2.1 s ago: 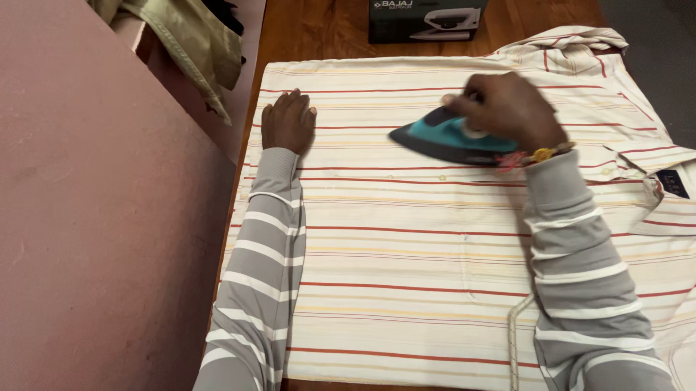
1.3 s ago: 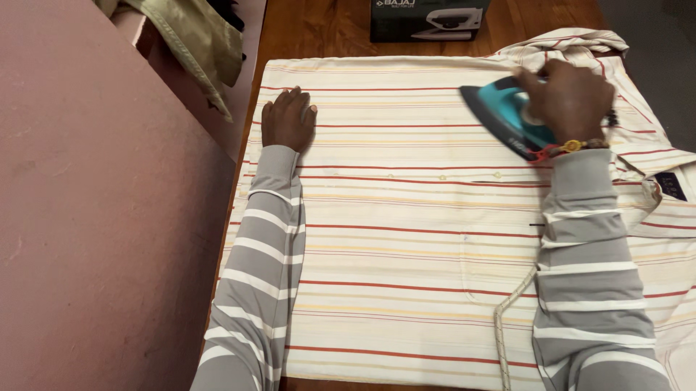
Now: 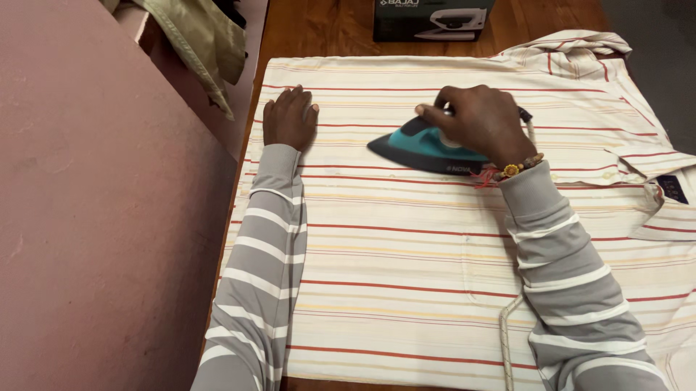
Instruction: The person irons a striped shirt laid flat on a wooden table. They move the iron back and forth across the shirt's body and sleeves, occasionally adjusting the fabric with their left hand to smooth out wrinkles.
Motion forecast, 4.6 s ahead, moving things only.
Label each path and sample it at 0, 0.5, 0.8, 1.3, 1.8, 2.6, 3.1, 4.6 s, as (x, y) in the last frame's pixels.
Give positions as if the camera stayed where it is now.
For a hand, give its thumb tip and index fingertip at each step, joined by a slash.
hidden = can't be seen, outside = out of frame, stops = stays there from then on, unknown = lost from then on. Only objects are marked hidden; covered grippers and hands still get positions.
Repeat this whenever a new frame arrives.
teal and black clothes iron: (437, 146) (532, 118) (572, 118) (480, 138) (488, 132) (516, 127) (452, 141) (457, 148)
right hand: (420, 113)/(441, 114) (551, 66)/(571, 82) (604, 71)/(626, 92) (474, 98)/(494, 100) (473, 93)/(495, 99) (516, 80)/(537, 85) (438, 108)/(457, 107) (442, 119)/(457, 116)

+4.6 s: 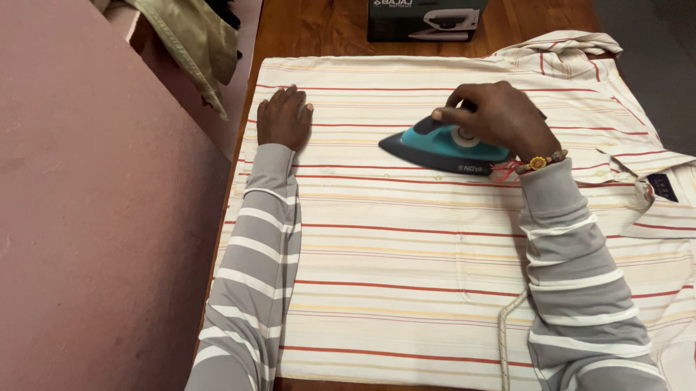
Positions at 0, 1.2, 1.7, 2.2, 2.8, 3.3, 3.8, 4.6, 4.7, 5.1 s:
teal and black clothes iron: (451, 146) (541, 121) (497, 122) (494, 127) (492, 124) (488, 123) (483, 157) (528, 115) (533, 111) (435, 148)
left hand: (308, 108)/(301, 95) (332, 115)/(325, 112) (405, 176)/(400, 160) (405, 187)/(402, 172) (401, 190)/(398, 176) (406, 168)/(404, 165) (399, 110)/(390, 110) (355, 123)/(340, 99) (347, 120)/(335, 101) (333, 98)/(332, 97)
right hand: (436, 116)/(451, 113) (554, 71)/(570, 81) (497, 74)/(519, 79) (491, 84)/(513, 88) (494, 79)/(516, 83) (488, 79)/(512, 78) (475, 116)/(493, 110) (531, 71)/(561, 75) (544, 67)/(564, 71) (426, 116)/(444, 109)

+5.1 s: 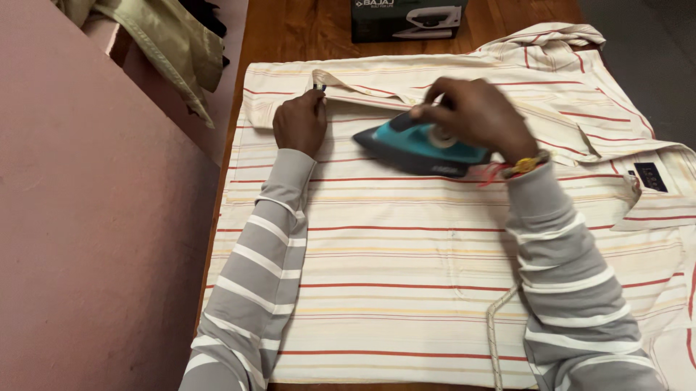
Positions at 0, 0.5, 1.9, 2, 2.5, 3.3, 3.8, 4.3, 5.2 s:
teal and black clothes iron: (424, 146) (436, 135) (431, 142) (446, 137) (540, 117) (411, 146) (465, 131) (480, 129) (377, 254)
left hand: (323, 100)/(321, 99) (336, 115)/(322, 79) (328, 114)/(313, 76) (326, 110)/(305, 80) (320, 112)/(303, 106) (314, 112)/(301, 117) (372, 145)/(365, 116) (364, 142)/(364, 122) (364, 143)/(365, 123)
right hand: (414, 114)/(432, 107) (421, 99)/(448, 99) (419, 107)/(441, 103) (434, 101)/(457, 100) (555, 72)/(581, 84) (398, 111)/(422, 107) (460, 91)/(482, 91) (481, 87)/(503, 90) (389, 251)/(396, 228)

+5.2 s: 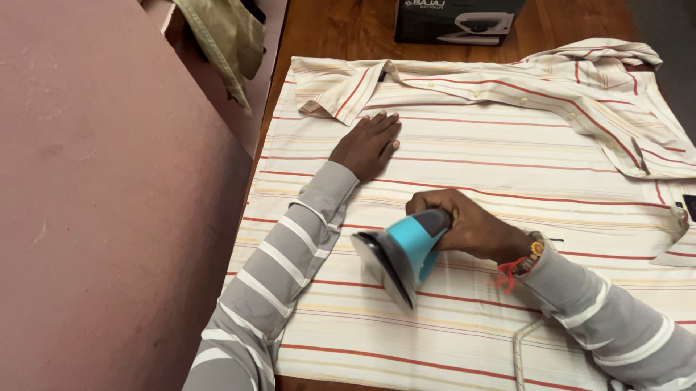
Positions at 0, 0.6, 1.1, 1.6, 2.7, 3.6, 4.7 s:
teal and black clothes iron: (405, 256) (419, 264) (340, 339) (314, 344) (383, 220) (442, 231) (442, 231)
white shirt with red and yellow stripes: (465, 226) (465, 226) (465, 226) (465, 226) (465, 226) (465, 226) (468, 198)
left hand: (396, 143)/(398, 124) (397, 144)/(398, 125) (396, 145)/(396, 128) (397, 143)/(397, 127) (400, 143)/(400, 127) (397, 137)/(397, 117) (345, 8)/outside
right hand: (417, 254)/(425, 232) (451, 264)/(424, 239) (453, 276)/(420, 212) (341, 360)/(318, 343) (423, 257)/(433, 221) (517, 228)/(502, 190) (634, 53)/(658, 42)

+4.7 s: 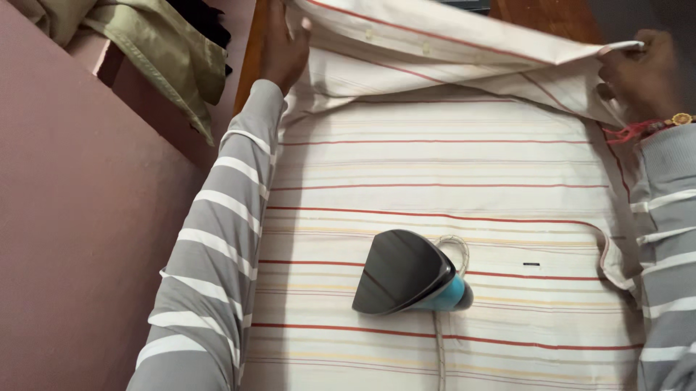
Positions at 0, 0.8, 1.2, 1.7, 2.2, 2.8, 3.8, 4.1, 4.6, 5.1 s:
teal and black clothes iron: (411, 276) (411, 276) (411, 276) (411, 276) (411, 276) (411, 276) (411, 276) (422, 251) (373, 235) (417, 156)
white shirt with red and yellow stripes: (446, 217) (451, 218) (448, 209) (450, 202) (451, 205) (450, 210) (441, 230) stops
left hand: (307, 23)/outside (340, 65)/(339, 62) (323, 46)/(319, 36) (348, 62)/(343, 52) (372, 78)/(360, 56) (349, 79)/(335, 57) (318, 97)/(303, 79) (312, 108)/(310, 103) (307, 109)/(301, 95) (303, 108)/(300, 109)
right hand: (609, 56)/(633, 43) (537, 83)/(552, 79) (512, 93)/(523, 77) (540, 72)/(546, 71) (507, 78)/(529, 46) (515, 87)/(533, 79) (478, 278)/(463, 215) (465, 291)/(437, 254) (413, 275)/(396, 263) (420, 150)/(425, 141)

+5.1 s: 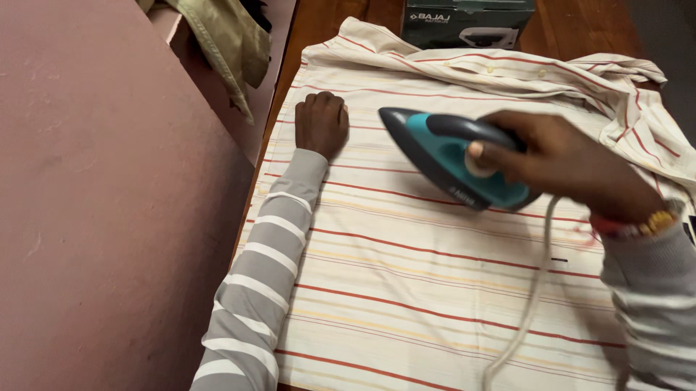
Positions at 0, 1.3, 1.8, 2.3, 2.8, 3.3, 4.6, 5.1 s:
teal and black clothes iron: (462, 159) (511, 143) (587, 143) (460, 173) (462, 165) (485, 151) (525, 171) (534, 157)
left hand: (344, 108)/(341, 109) (343, 123)/(335, 101) (343, 122)/(336, 101) (349, 131)/(338, 114) stops
right hand: (471, 152)/(471, 145) (511, 119)/(522, 108) (594, 112)/(616, 102) (469, 153)/(458, 134) (462, 149)/(457, 131) (483, 129)/(492, 113) (529, 143)/(535, 126) (538, 126)/(551, 119)

